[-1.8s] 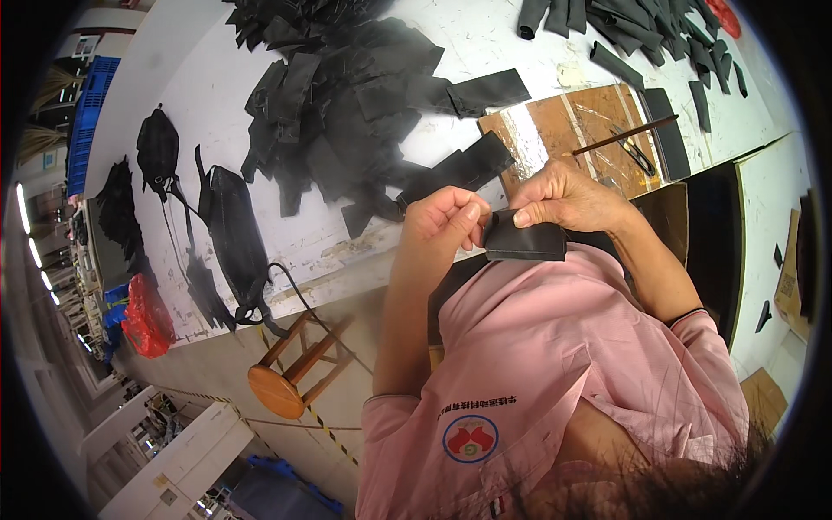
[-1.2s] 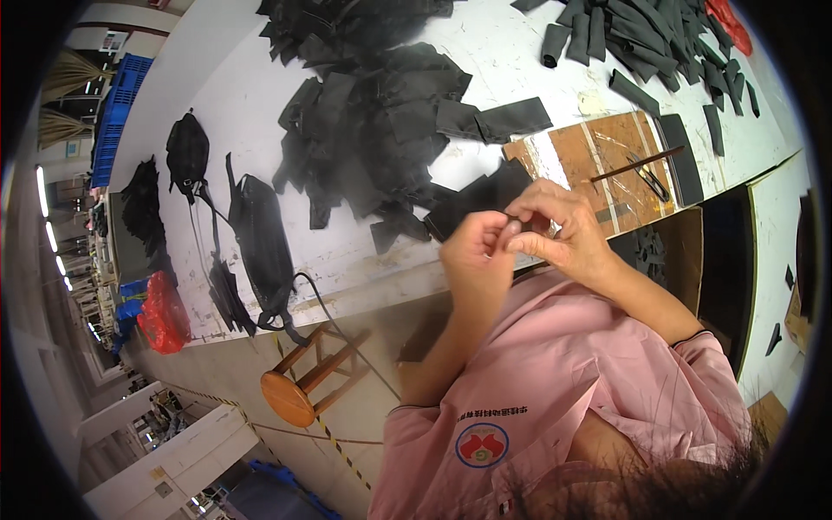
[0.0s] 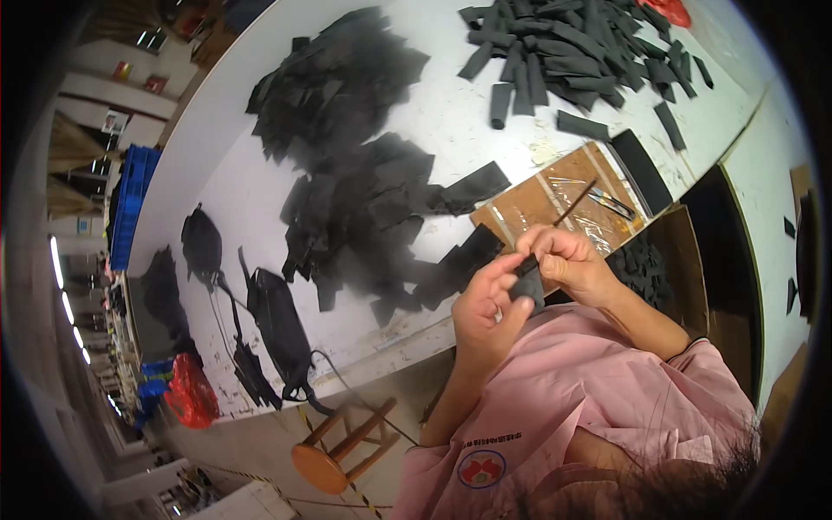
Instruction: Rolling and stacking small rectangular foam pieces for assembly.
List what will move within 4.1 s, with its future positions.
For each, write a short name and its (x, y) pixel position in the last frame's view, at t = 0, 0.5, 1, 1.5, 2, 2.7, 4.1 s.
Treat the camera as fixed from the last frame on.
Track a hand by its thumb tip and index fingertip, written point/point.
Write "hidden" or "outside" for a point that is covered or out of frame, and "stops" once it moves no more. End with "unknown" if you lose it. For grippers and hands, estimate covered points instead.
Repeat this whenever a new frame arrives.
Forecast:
black rectangular foam piece: (526, 282) (611, 255) (554, 211) (553, 206) (569, 203) hidden hidden
black rectangular foam piece: (476, 186) (476, 186) (476, 186) (476, 186) (476, 186) (473, 193) (530, 262)
left hand: (529, 307)/(524, 269) (579, 235)/(591, 215) (545, 205)/(539, 174) (550, 206)/(549, 194) (579, 206)/(577, 187) (458, 188)/(451, 181) (505, 269)/(504, 266)
right hand: (544, 265)/(539, 273) (620, 216)/(615, 227) (565, 193)/(566, 208) (563, 220)/(572, 207) (562, 227)/(580, 227) (597, 116)/(595, 140) (532, 267)/(528, 253)

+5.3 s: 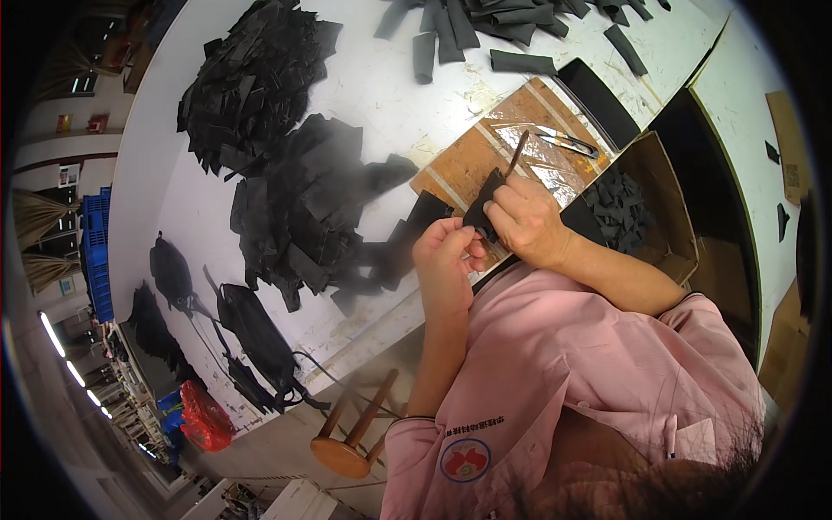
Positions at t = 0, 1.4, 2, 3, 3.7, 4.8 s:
black rectangular foam piece: (485, 208) (447, 224) (493, 224) (518, 200) (491, 139) (522, 151)
left hand: (464, 227)/(467, 223) (438, 230)/(432, 215) (483, 243)/(468, 226) (503, 196)/(497, 181) (467, 139)/(469, 98) (505, 152)/(501, 136)
right hand: (499, 223)/(507, 221) (466, 229)/(470, 238) (508, 223)/(512, 231) (534, 192)/(541, 200) (509, 109)/(517, 139) (524, 146)/(532, 145)

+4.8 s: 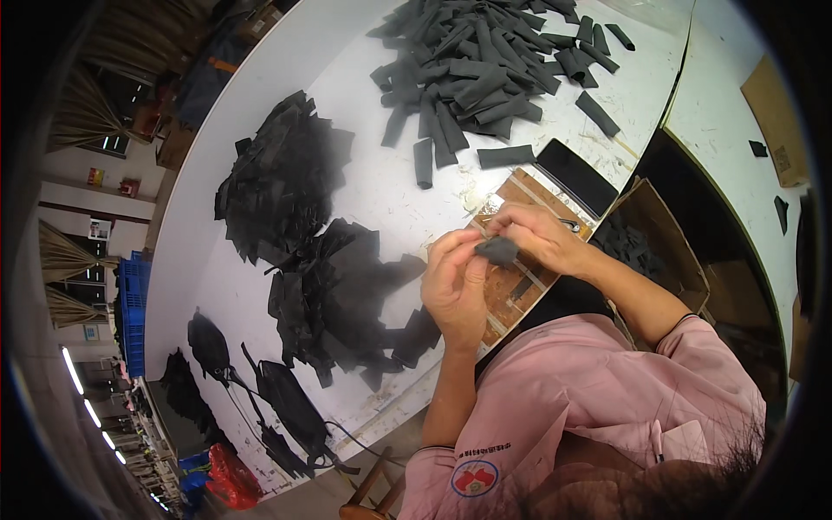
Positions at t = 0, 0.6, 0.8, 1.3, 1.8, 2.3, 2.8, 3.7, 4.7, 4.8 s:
black rectangular foam piece: (495, 250) (500, 245) (493, 247) (467, 253) (466, 72) hidden hidden hidden hidden hidden
black rectangular foam piece: (400, 270) (400, 270) (400, 270) (400, 270) (405, 264) (401, 275) (441, 303) (435, 320) (428, 315) (431, 314)
left hand: (479, 254)/(475, 243) (503, 253)/(501, 249) (506, 249)/(501, 244) (439, 265)/(446, 253) (405, 276)/(397, 266) (386, 279)/(383, 278) (406, 328)/(412, 310) (442, 321)/(438, 319) (431, 322)/(427, 321) (433, 324)/(428, 322)
right hand: (496, 245)/(506, 241) (499, 264)/(501, 257) (500, 262)/(508, 254) (495, 260)/(504, 251) (483, 111)/(489, 136) (494, 308)/(502, 304) (447, 284)/(439, 280) (445, 326)/(447, 313) (447, 316)/(447, 312) (446, 316)/(447, 313)

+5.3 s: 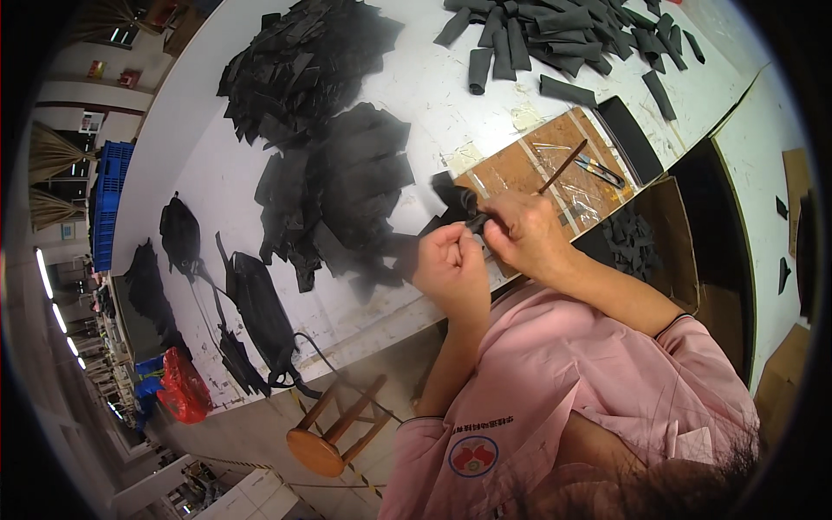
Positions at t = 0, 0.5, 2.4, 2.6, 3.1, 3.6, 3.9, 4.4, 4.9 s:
black rectangular foam piece: (462, 207) (463, 206) (554, 170) (563, 164) (551, 154) (557, 166) (560, 168) (557, 169) (584, 37)
black rectangular foam piece: (483, 217) (483, 217) (483, 217) (483, 217) (483, 217) (483, 217) (483, 217) (483, 217) (464, 213)
left hand: (465, 229)/(454, 226) (443, 230)/(433, 211) (551, 178)/(539, 155) (555, 163)/(548, 141) (580, 172)/(575, 154) (576, 180)/(574, 167) (555, 159)/(560, 146) (543, 158)/(542, 150) (453, 205)/(439, 191)
right hand: (492, 222)/(489, 209) (477, 223)/(477, 232) (552, 155)/(554, 172) (573, 154)/(572, 156) (565, 181)/(565, 168) (558, 186)/(555, 174) (560, 183)/(565, 170) (557, 189)/(575, 181) (589, 72)/(585, 89)

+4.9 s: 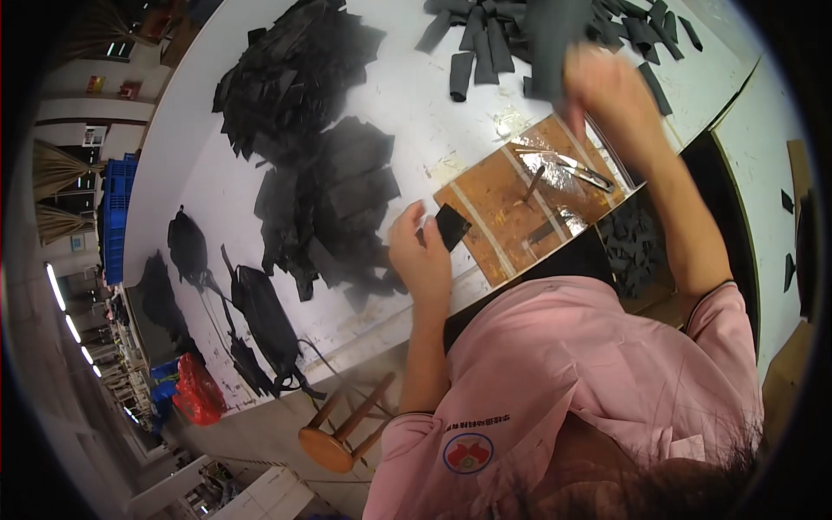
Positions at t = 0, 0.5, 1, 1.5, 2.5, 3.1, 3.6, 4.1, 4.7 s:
black rectangular foam piece: (447, 227) (448, 218) (456, 257) (467, 242) (459, 253) (452, 248) (446, 250) (476, 274) (504, 244)
left hand: (437, 219)/(424, 205) (423, 231)/(422, 225) (453, 251)/(456, 247) (447, 248)/(457, 250) (461, 250)/(458, 245) (456, 242)/(455, 237) (455, 251)/(445, 234) (469, 272)/(461, 242) (491, 247)/(486, 233)
right hand: (563, 84)/(561, 101) (482, 260)/(495, 253) (468, 256)/(469, 228) (486, 241)/(489, 233) (471, 270)/(476, 251) (459, 251)/(463, 236) (466, 238)/(467, 235) (474, 239)/(481, 251) (517, 233)/(521, 234)

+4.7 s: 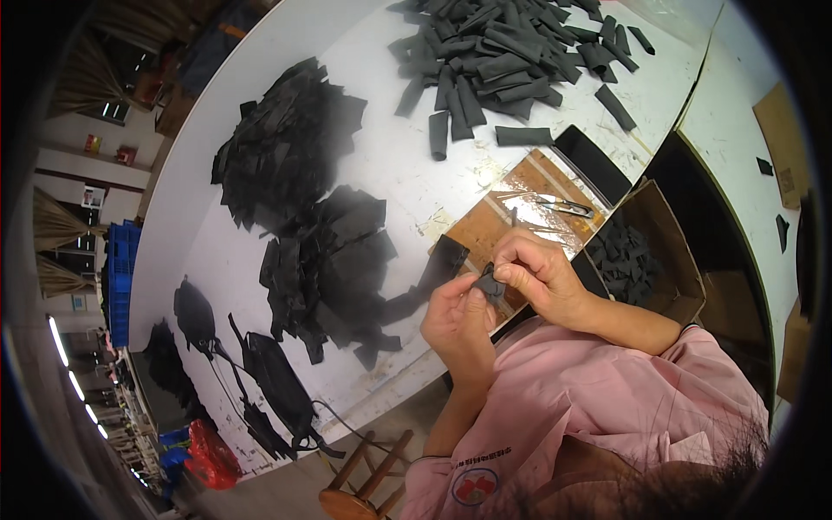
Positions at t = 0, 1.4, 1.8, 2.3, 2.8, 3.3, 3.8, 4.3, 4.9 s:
black rectangular foam piece: (489, 283) (517, 377) (486, 227) (513, 228) (506, 230) (520, 225) (498, 230) (511, 220) (512, 224)
left hand: (480, 290)/(473, 277) (457, 338)/(494, 314) (460, 221)/(470, 194) (498, 232)/(493, 202) (491, 231)/(481, 206) (495, 228)/(498, 218) (502, 230)/(493, 206) (516, 219)/(516, 207) (522, 224)/(522, 218)
right hand: (499, 272)/(504, 272) (531, 286)/(535, 279) (496, 207)/(505, 223) (505, 205)/(512, 225) (503, 211)/(505, 226) (517, 256)/(523, 215) (515, 240)/(523, 229) stops

